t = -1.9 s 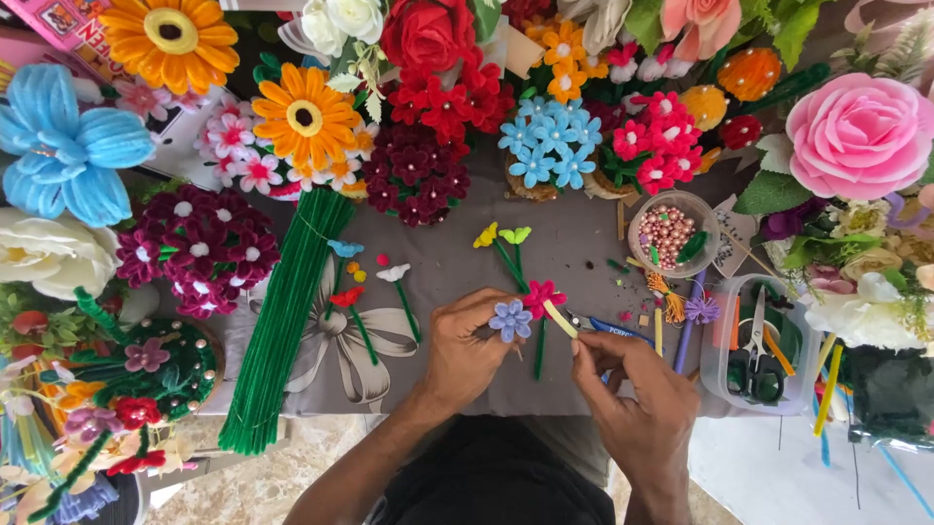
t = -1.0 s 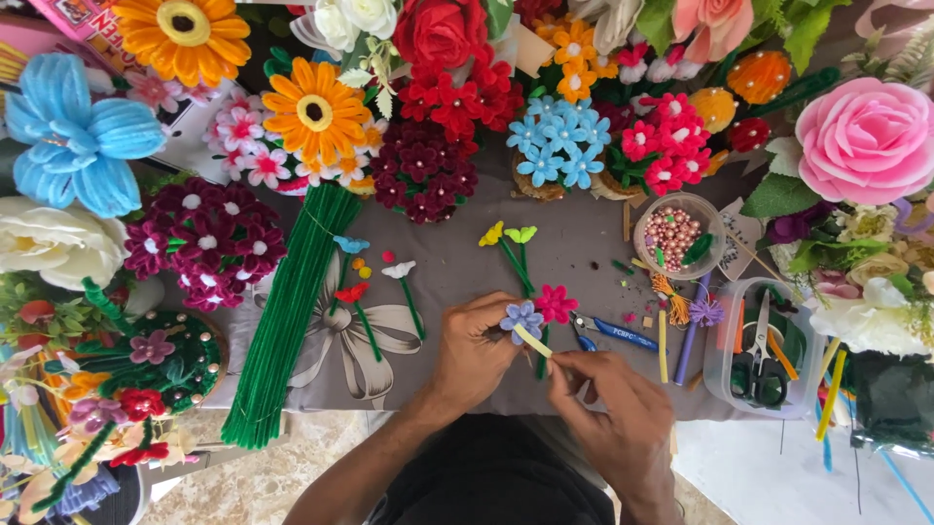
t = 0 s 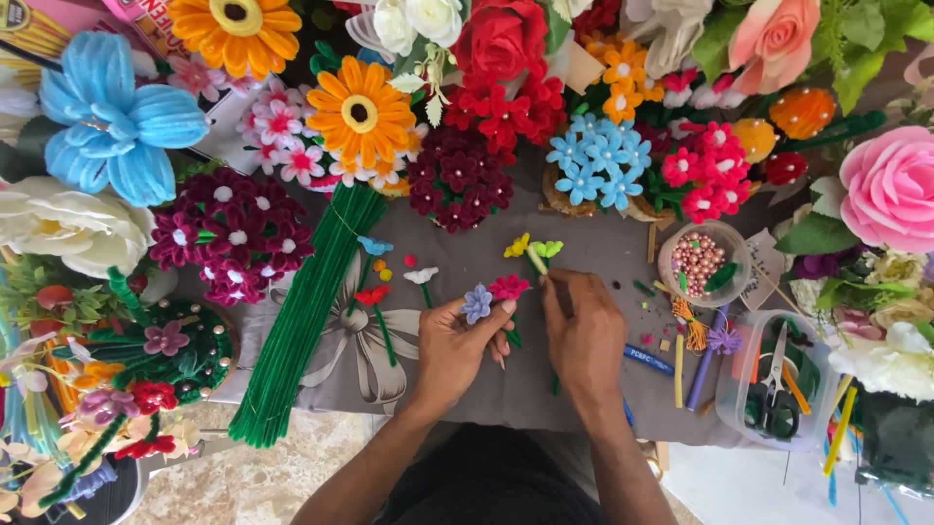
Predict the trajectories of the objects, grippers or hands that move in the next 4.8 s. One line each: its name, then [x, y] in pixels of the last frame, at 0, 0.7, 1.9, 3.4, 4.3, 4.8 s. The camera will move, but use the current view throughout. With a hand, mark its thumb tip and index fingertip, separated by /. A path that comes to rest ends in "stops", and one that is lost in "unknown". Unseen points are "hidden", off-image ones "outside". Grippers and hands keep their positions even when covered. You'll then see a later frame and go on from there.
lavender pipe-cleaner flower: [477, 303] [476, 302] [477, 298] [523, 306] [535, 282] [535, 282]
magenta pipe-cleaner flower: [509, 287] [506, 285] [512, 279] [576, 280] stops
yellow pipe-cleaner flower: [517, 245] [542, 264] [530, 263] stops
pale yellow pipe-cleaner piece: [537, 261] [559, 281] [545, 260] [568, 303] [556, 294] [565, 319]
left hand: [514, 307]/[511, 325] [513, 304]/[511, 321] [516, 299]/[514, 300] [556, 313]/[555, 321] [561, 315]/[564, 301] [557, 325]/[568, 323]
right hand: [547, 278]/[549, 276] [559, 294]/[555, 294] [550, 272]/[552, 270] [585, 325]/[584, 307] [568, 322]/[575, 304] [576, 328]/[575, 312]

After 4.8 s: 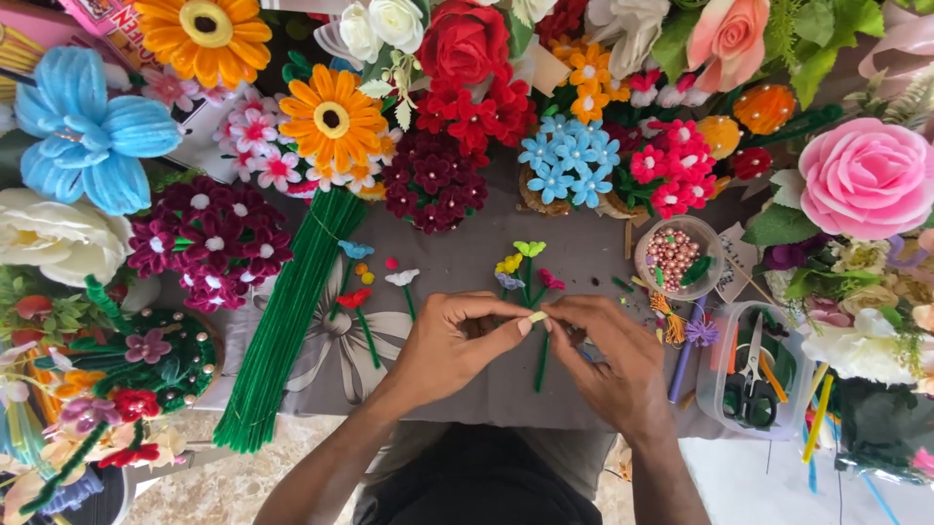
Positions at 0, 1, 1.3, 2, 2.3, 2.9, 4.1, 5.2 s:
left hand: [529, 322]/[541, 320] [535, 315]/[543, 306] [540, 316]/[547, 302] [532, 321]/[545, 322] [519, 319]/[525, 316] [523, 317]/[525, 312] stops
right hand: [548, 325]/[546, 309] [549, 309]/[553, 307] [551, 314]/[551, 303] [557, 327]/[551, 330] [551, 316]/[546, 320] [552, 303]/[544, 301] [540, 306]/[533, 305] [538, 306]/[531, 304]

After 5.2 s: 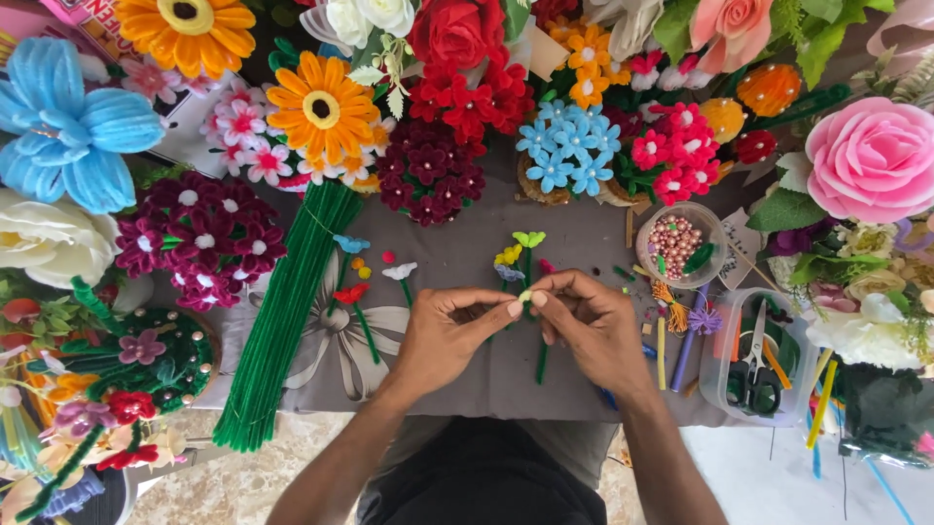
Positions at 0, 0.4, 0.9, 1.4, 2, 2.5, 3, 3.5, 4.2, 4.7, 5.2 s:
pale yellow pipe-cleaner piece: [525, 296] [527, 316] [527, 305] [529, 308] [526, 302] [527, 304] [529, 311] [532, 300] [532, 308] [542, 302] [531, 298]
left hand: [518, 304]/[520, 299] [518, 321]/[523, 319] [521, 313]/[523, 307] [525, 313]/[525, 307] [518, 307]/[522, 306] [518, 310]/[520, 306] [518, 317]/[522, 313] [526, 311]/[527, 305] [526, 316]/[526, 308] [539, 315]/[536, 302] [525, 311]/[529, 306]
right hand: [538, 297]/[531, 296] [537, 312]/[527, 308] [541, 301]/[531, 309] [540, 307]/[528, 297] [533, 297]/[526, 300] [540, 308]/[530, 295] [540, 308]/[537, 312] [553, 294]/[538, 289] [542, 304]/[533, 309] [553, 299]/[545, 306] [572, 360]/[606, 320]

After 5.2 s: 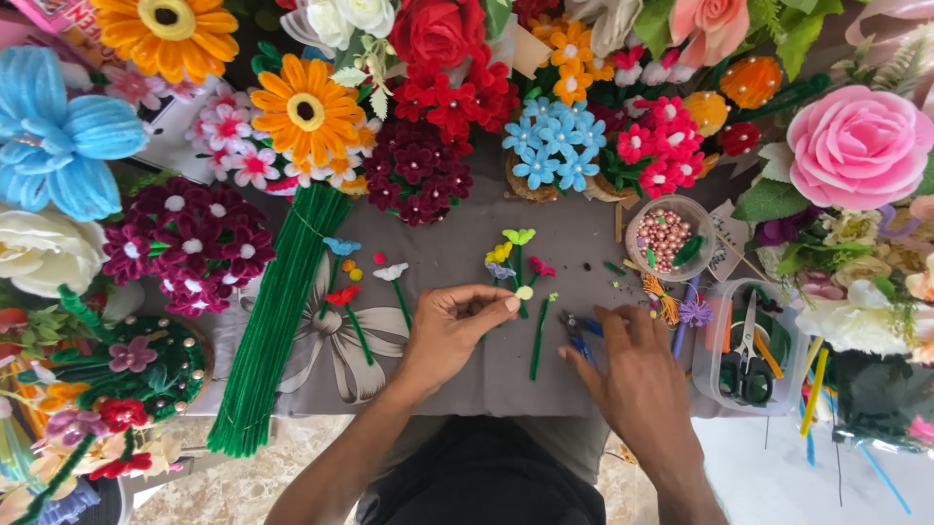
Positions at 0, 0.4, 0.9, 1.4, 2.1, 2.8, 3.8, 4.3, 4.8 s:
pale yellow pipe-cleaner piece: [524, 293] [530, 293] [552, 293] [561, 300] [578, 318] [589, 297] [589, 297] [589, 297] [562, 308]
blue-handled wire cutters: [581, 332] [584, 334] [585, 344] [596, 345] [614, 353] [603, 347] [625, 344] stops
left hand: [517, 305]/[521, 300] [522, 308]/[524, 298] [549, 302]/[552, 299] [560, 306]/[561, 306] [576, 321]/[579, 321] [566, 321]/[566, 313] [650, 400]/[654, 389] unknown
right hand: [566, 354]/[599, 313] [583, 368]/[614, 328] [581, 363]/[573, 332] [591, 356]/[584, 336] [596, 356]/[590, 355] [583, 359]/[614, 326] [664, 389]/[669, 373] [678, 342]/[695, 334] [589, 299]/[592, 295]

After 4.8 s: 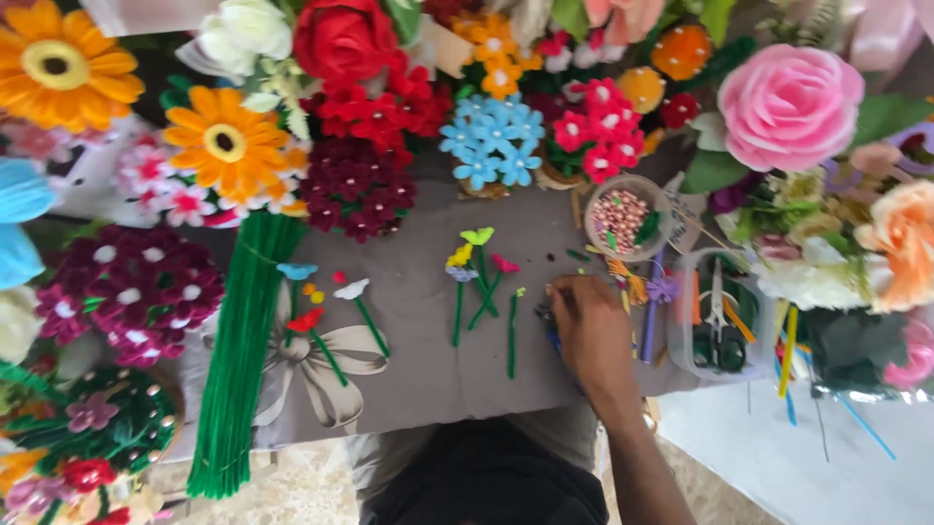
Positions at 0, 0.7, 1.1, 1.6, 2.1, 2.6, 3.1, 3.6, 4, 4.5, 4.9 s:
lavender pipe-cleaner flower: [461, 273] [461, 273] [461, 273] [461, 273] [461, 273] [461, 273] [463, 275] [460, 307] [455, 319] [440, 326] [441, 326]
pale yellow pipe-cleaner piece: [525, 306] [471, 336] [477, 343] [486, 358] [487, 369] [486, 343] [480, 313] [460, 313] [452, 322] [438, 327] [436, 330]
right hand: [553, 292]/[556, 287] [476, 337]/[471, 332] [483, 354]/[469, 337] [492, 361]/[480, 352] [492, 366]/[484, 358] [491, 343]/[487, 338] [488, 314]/[488, 313] [473, 314]/[474, 313] [460, 321]/[459, 315] [451, 322]/[452, 307] [442, 335]/[448, 308]

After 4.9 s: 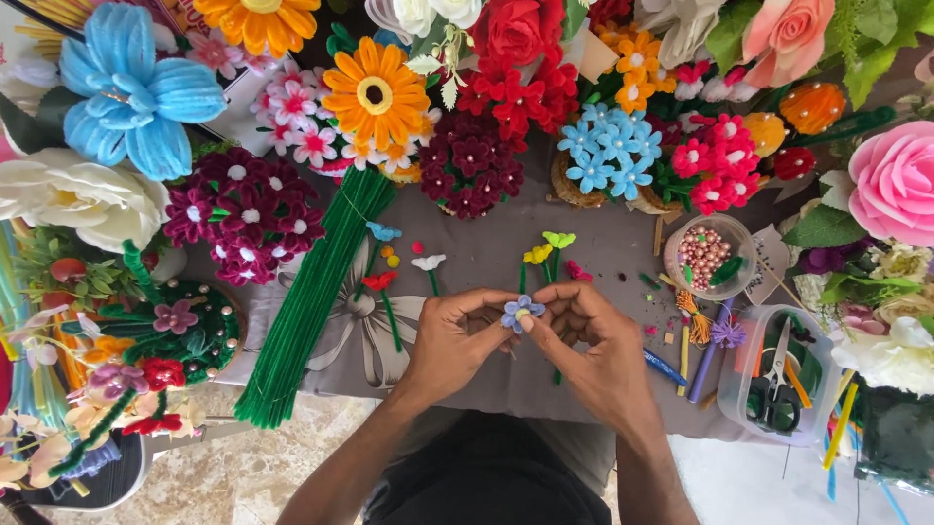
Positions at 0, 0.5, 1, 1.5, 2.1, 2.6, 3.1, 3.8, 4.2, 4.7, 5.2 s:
lavender pipe-cleaner flower: [522, 314] [517, 312] [500, 306] [480, 287] [465, 256] [461, 249] stops
magenta pipe-cleaner flower: [578, 271] [578, 271] [578, 271] [578, 271] [578, 271] [578, 271] [578, 271] [578, 271] [578, 271] [566, 289] [582, 303]
yellow pipe-cleaner flower: [537, 254] [537, 254] [537, 254] [537, 254] [537, 254] [537, 254] [532, 278] [534, 319] [516, 306] [519, 294] [533, 298]
pale yellow pipe-cleaner piece: [521, 315] [517, 314] [502, 307] [480, 287] [465, 253] [461, 246] stops
left hand: [521, 319]/[527, 301] [514, 316]/[520, 301] [510, 315]/[513, 300] [489, 302]/[495, 296] [457, 313]/[452, 283] [475, 324]/[479, 302] [515, 288]/[519, 271] [538, 318]/[544, 316] [520, 304]/[525, 303] [517, 300]/[527, 291] [538, 331]/[543, 293]
right hand: [527, 322]/[536, 298] [526, 317]/[532, 297] [518, 322]/[516, 297] [496, 324]/[490, 302] [470, 293]/[473, 294] [519, 287]/[537, 276] [546, 293]/[544, 290] [548, 312]/[539, 307] [550, 311]/[560, 296] [568, 299]/[568, 285] [574, 319]/[585, 302]

